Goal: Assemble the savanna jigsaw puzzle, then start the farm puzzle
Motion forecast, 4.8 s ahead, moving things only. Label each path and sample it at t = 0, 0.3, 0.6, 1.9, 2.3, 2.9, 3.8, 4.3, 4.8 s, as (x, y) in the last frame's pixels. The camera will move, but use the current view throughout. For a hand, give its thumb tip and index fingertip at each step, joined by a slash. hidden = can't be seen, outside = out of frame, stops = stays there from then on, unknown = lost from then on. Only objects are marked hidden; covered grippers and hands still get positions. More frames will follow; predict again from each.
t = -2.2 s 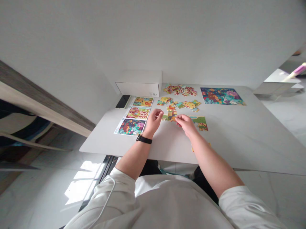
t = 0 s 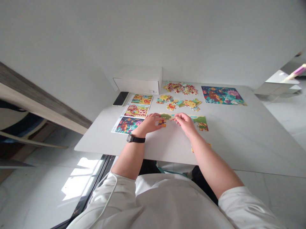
yellow puzzle piece: hidden hidden hidden hidden hidden (164, 98) (165, 99) (158, 105) (158, 105)
right hand: (175, 117)/(175, 117) (175, 118)/(174, 118) (174, 118)/(174, 118) (190, 99)/(187, 102) (182, 104)/(181, 102) (166, 101)/(166, 95) (166, 104)/(165, 94) (171, 107)/(166, 97) (177, 107)/(173, 99)

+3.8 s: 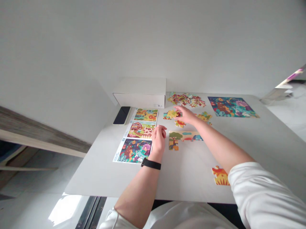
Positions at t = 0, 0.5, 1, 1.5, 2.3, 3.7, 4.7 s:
yellow-orange animal puzzle piece: hidden (182, 118) (188, 119) (209, 136) (213, 142) (218, 144) (231, 159)
yellow puzzle piece: (173, 114) (165, 121) stops
left hand: (159, 125)/(166, 131) (159, 124)/(166, 130) (160, 123)/(166, 130) (185, 136)/(182, 139) (210, 142)/(203, 148) (210, 145)/(205, 149) (217, 161)/(218, 156)
right hand: (175, 119)/(172, 108) (180, 122)/(174, 112) (188, 123)/(183, 114) (203, 140)/(204, 124) (225, 139)/(217, 134) (218, 142)/(215, 138) (231, 154)/(226, 151)

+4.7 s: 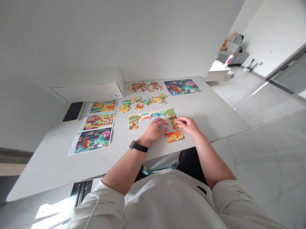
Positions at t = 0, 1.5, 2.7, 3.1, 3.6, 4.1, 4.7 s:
left hand: (167, 129)/(168, 126) (171, 139)/(175, 128) (171, 143)/(171, 132) (171, 142)/(171, 131) (171, 140)/(171, 130) stops
right hand: (177, 122)/(176, 121) (175, 122)/(173, 121) (182, 139)/(178, 132) (182, 137)/(177, 131) (182, 136)/(176, 132) (181, 136)/(175, 134) (178, 135)/(174, 133)

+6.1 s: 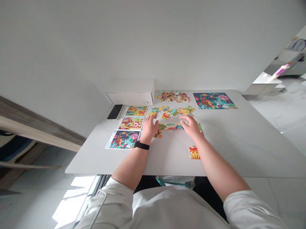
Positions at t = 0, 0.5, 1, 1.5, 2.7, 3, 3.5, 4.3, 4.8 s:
blue and yellow puzzle piece: hidden hidden hidden (156, 110) (156, 110) (156, 109) (153, 102) (171, 130) (171, 131)
left hand: (157, 121)/(157, 116) (155, 122)/(153, 119) (152, 119)/(155, 118) (153, 113)/(151, 109) (154, 114)/(152, 108) (157, 112)/(154, 110) (154, 104)/(150, 105) (170, 135)/(166, 132) (170, 136)/(167, 132)
right hand: (181, 121)/(179, 118) (182, 121)/(180, 118) (182, 121)/(180, 118) (183, 120)/(181, 118) (184, 119)/(182, 117) (185, 119)/(182, 117) (185, 119)/(182, 117) (175, 135)/(175, 137) (175, 135)/(176, 136)

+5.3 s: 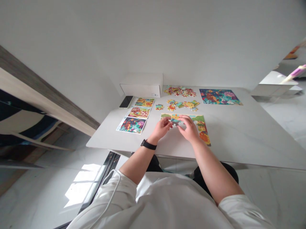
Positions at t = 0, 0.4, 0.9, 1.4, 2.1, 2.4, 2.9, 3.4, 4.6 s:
yellow-orange animal puzzle piece: (203, 130) (203, 130) (203, 130) (203, 130) (203, 130) (203, 130) (203, 130) (203, 123) hidden
orange lion puzzle section: (205, 139) (205, 139) (205, 139) (205, 139) (205, 139) (205, 139) (201, 138) (202, 133) (204, 133)
blue and yellow puzzle piece: (175, 120) (167, 126) (163, 130) (163, 129) (163, 129) (164, 128) (164, 127) (165, 123) (165, 126)
left hand: (174, 122)/(172, 120) (164, 130)/(163, 122) (162, 134)/(163, 129) (161, 133)/(163, 128) (161, 132)/(165, 129) (161, 132)/(165, 130) (162, 130)/(165, 129) (165, 126)/(168, 124) (158, 111)/(158, 106)
right hand: (178, 126)/(176, 120) (171, 131)/(170, 127) (166, 133)/(164, 129) (165, 132)/(163, 129) (166, 132)/(163, 129) (186, 131)/(182, 126) (203, 143)/(198, 137) (203, 138)/(199, 132) (185, 116)/(182, 116)

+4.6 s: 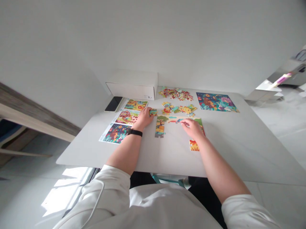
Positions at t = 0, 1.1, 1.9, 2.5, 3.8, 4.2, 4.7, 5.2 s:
green and orange puzzle piece: (153, 113) (175, 120) (170, 122) (158, 132) (159, 143) stops
left hand: (152, 116)/(152, 110) (175, 123)/(170, 124) (170, 121)/(165, 121) (157, 134)/(155, 131) (157, 148)/(159, 143) (157, 147)/(160, 143) (161, 138)/(161, 138) (168, 121)/(160, 128)
right hand: (182, 124)/(179, 124) (176, 122)/(179, 128) (174, 125)/(174, 119) (164, 140)/(160, 135) (163, 148)/(160, 143) (169, 136)/(166, 135) (182, 124)/(180, 126) (185, 121)/(183, 123)

